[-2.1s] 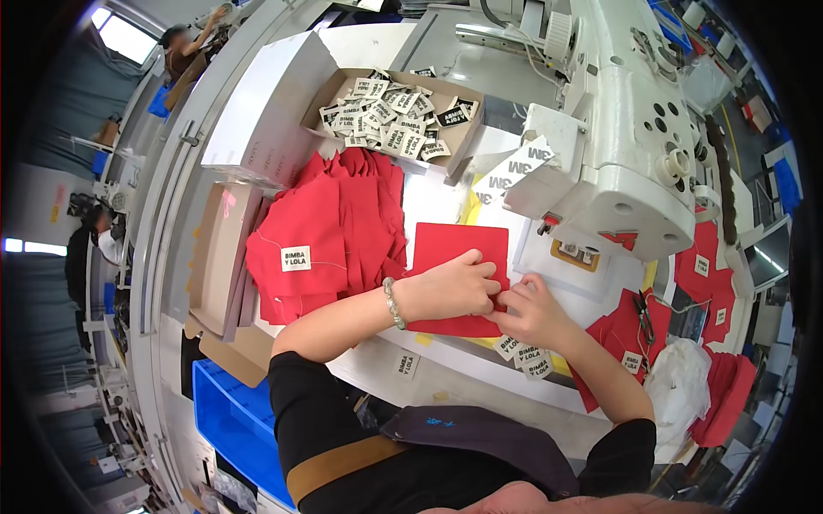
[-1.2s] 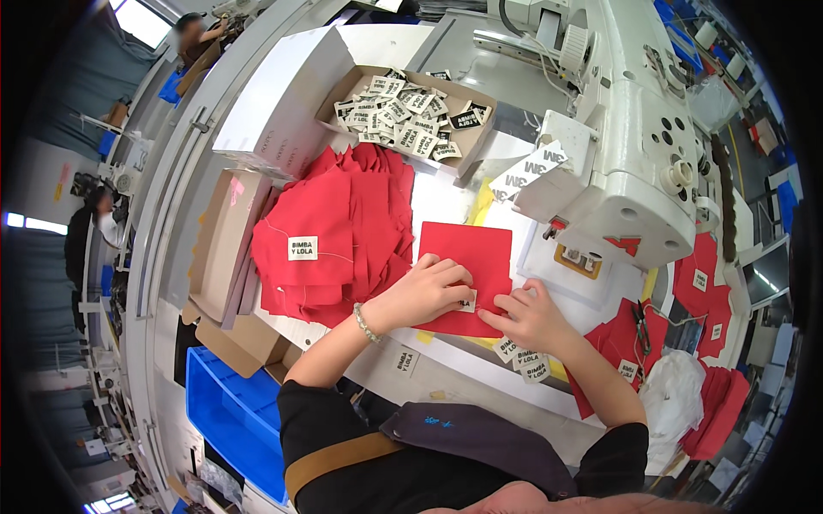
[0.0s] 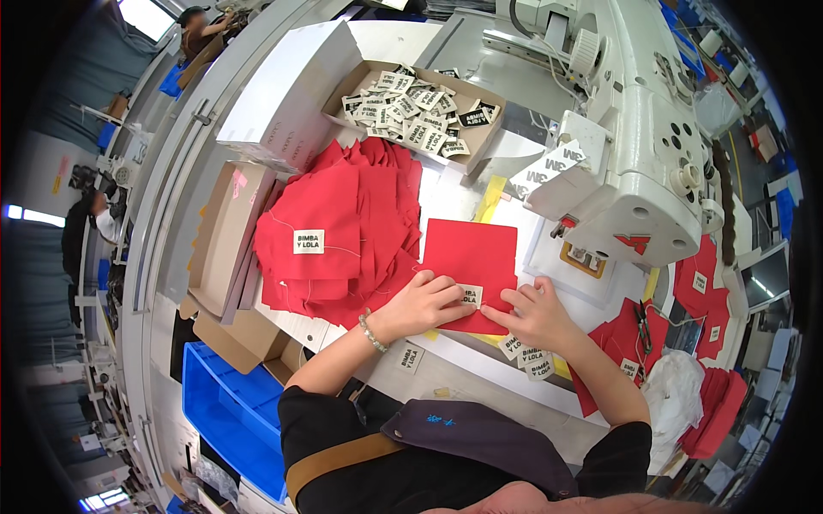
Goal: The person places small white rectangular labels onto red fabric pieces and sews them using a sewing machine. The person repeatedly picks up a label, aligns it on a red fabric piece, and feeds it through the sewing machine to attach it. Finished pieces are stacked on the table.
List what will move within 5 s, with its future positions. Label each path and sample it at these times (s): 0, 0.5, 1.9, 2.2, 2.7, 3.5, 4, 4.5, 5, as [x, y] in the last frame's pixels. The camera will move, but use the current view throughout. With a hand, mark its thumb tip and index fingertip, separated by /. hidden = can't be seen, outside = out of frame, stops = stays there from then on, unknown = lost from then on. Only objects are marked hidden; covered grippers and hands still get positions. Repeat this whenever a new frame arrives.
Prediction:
red fabric piece with sewn label: [471, 270] [471, 270] [466, 272] [473, 259] [522, 340] [590, 358] [598, 351] [595, 354] [593, 359]
left hand: [450, 312]/[469, 307] [447, 312]/[474, 305] [435, 330]/[451, 313] [439, 294]/[448, 287] [485, 396]/[488, 367] [564, 367]/[561, 286] [570, 360]/[570, 279] [571, 361]/[570, 280] [578, 362]/[577, 283]
right hand: [510, 318]/[487, 309] [510, 318]/[485, 309] [526, 333]/[521, 323] [507, 348]/[470, 379] [539, 354]/[525, 331] [587, 408]/[585, 382] [596, 399]/[590, 375] [592, 400]/[593, 373] [588, 397]/[589, 378]

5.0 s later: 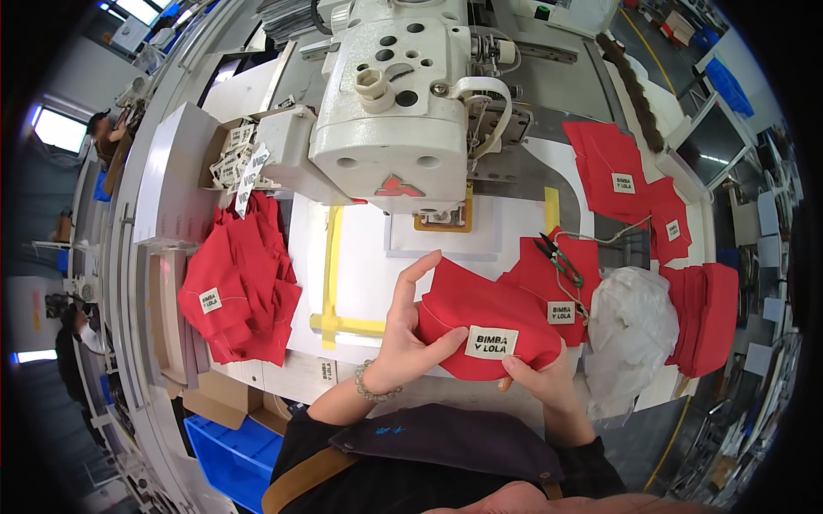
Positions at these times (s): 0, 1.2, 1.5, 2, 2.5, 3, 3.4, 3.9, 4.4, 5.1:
red fabric piece with sewn label: [486, 321] [487, 331] [485, 332] [482, 334] [481, 334] [479, 327] [481, 330] [482, 327] [473, 313] [205, 292]
left hand: [461, 330]/[427, 250] [466, 338]/[448, 259] [464, 334]/[440, 268] [459, 334]/[434, 264] [458, 334]/[430, 265] [454, 328]/[425, 263] [454, 331]/[427, 267] [456, 328]/[426, 261] [431, 312]/[400, 256] [176, 296]/[149, 302]
right hand: [503, 362]/[499, 340] [505, 363]/[498, 342] [499, 368]/[497, 346] [506, 366]/[502, 348] [497, 362]/[496, 339] [503, 360]/[501, 334] [504, 349]/[500, 334] [490, 360]/[502, 322] [489, 361]/[519, 290] [541, 355]/[545, 335]

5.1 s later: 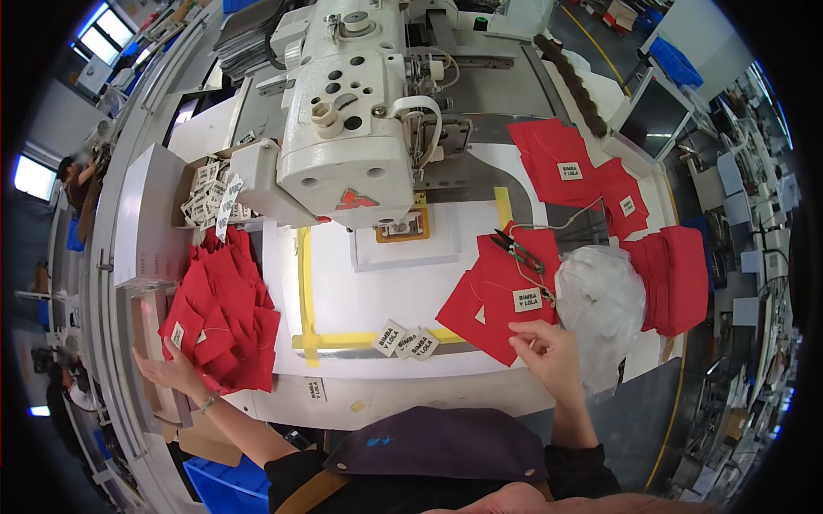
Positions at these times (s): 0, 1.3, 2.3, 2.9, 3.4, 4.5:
thin white backing piece: hidden [595, 312] [423, 266] [407, 233] [406, 231] hidden
left hand: [160, 335]/[134, 343] [396, 314]/[416, 308] [415, 305]/[425, 277] [405, 292]/[407, 244] [420, 298]/[422, 249] [425, 307]/[446, 263]
right hand: [516, 342]/[516, 323] [597, 331]/[604, 324] [439, 281]/[434, 266] [430, 276]/[428, 240] [427, 267]/[429, 237] [685, 310]/[689, 305]

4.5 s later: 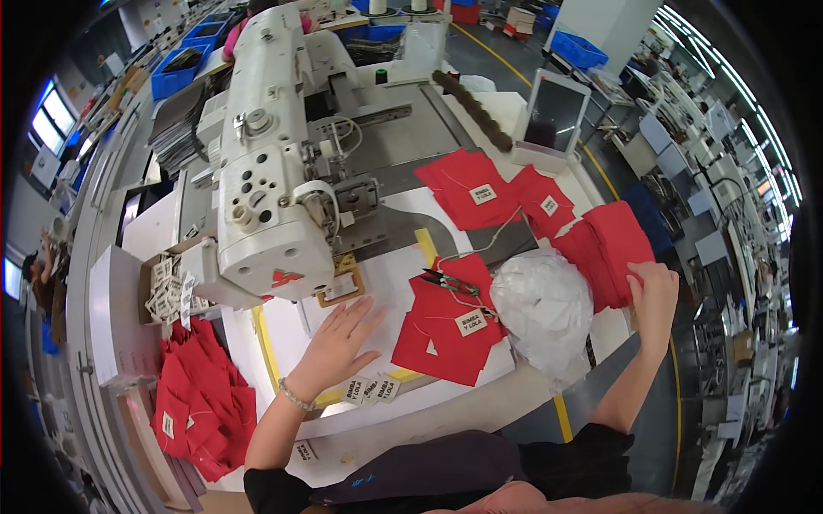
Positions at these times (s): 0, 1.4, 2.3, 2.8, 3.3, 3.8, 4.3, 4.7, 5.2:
plain red fabric piece: [622, 240] [425, 249] [414, 260] [404, 284] [400, 279] [342, 293] stops
left hand: [378, 355]/[384, 311] [365, 341]/[370, 318] [396, 292]/[393, 286] [378, 330]/[382, 319] [362, 327]/[368, 311] [320, 331]/[320, 314] [324, 338]/[311, 320] stops
right hand: [627, 278]/[630, 273] [425, 269]/[430, 264] [465, 309]/[463, 284] [450, 305]/[444, 274] [439, 306]/[436, 263] [391, 294]/[380, 281] [387, 297]/[381, 293] [389, 297]/[382, 294] [392, 302]/[386, 296]

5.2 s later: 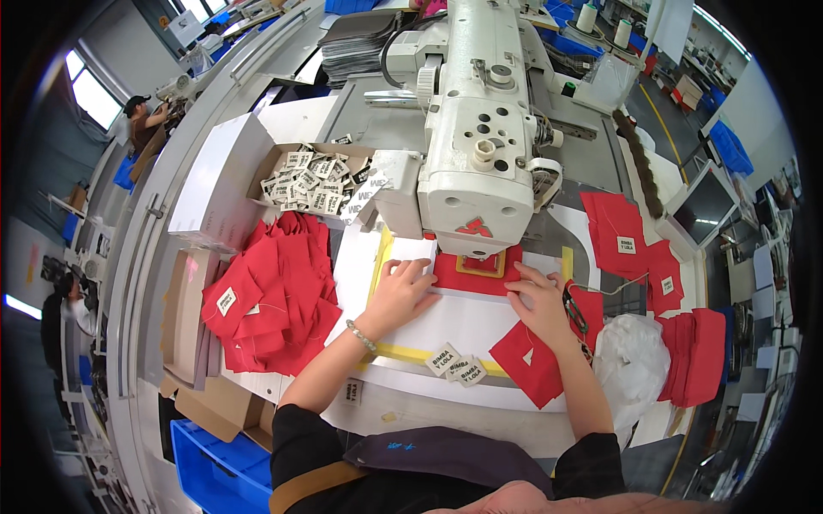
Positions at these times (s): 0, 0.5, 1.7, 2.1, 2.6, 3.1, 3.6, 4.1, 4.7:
white printed label: [354, 391] [354, 391] [354, 391] [354, 391] [354, 391] [354, 391] [354, 391] [359, 393] [458, 343]
left hand: [437, 297]/[435, 281] [434, 297]/[432, 282] [430, 297]/[429, 286] [434, 295]/[439, 264] [437, 295]/[441, 262] [433, 297]/[439, 287] [360, 339]/[357, 333] [360, 399]/[353, 391] [455, 350]/[467, 315]
right hand: [514, 297]/[512, 290] [528, 300]/[521, 290] [518, 314]/[516, 299] [516, 315]/[512, 295] [515, 315]/[512, 294] [515, 316]/[512, 297] [520, 312]/[515, 294] [517, 313]/[518, 296] [477, 339]/[467, 324]

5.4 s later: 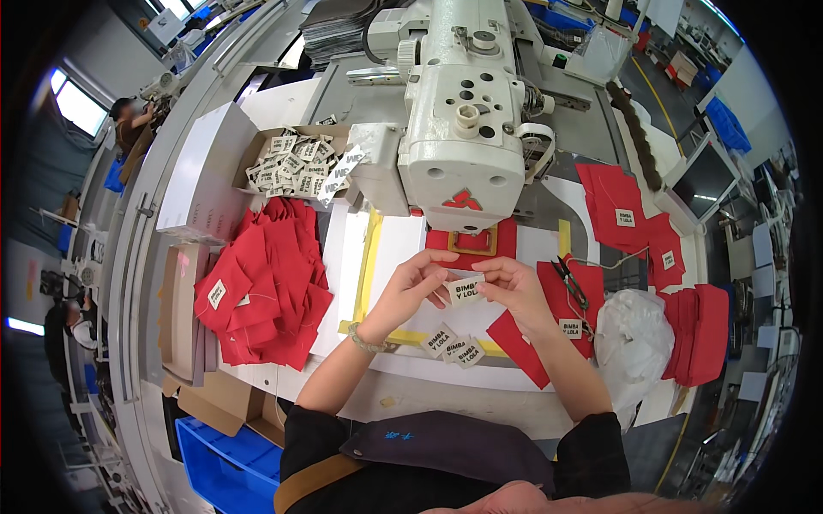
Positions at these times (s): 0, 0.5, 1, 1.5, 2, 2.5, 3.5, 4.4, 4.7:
white printed label: [467, 290] [469, 279] [467, 278] [475, 244] [474, 239] [474, 240] [475, 240] [495, 299] [473, 327]
left hand: [453, 289]/[454, 257] [456, 291]/[455, 258] [460, 287]/[458, 257] [457, 278]/[456, 242] [465, 290]/[467, 250] [462, 286]/[458, 246] [454, 280]/[450, 240] [416, 307]/[426, 295] [395, 277]/[400, 260]
right hand: [477, 288]/[472, 268] [477, 282]/[474, 261] [475, 282]/[472, 262] [484, 242]/[483, 237] [484, 235]/[483, 226] [483, 236]/[485, 227] [486, 235]/[488, 233] [505, 299]/[497, 287] [484, 331]/[478, 316]

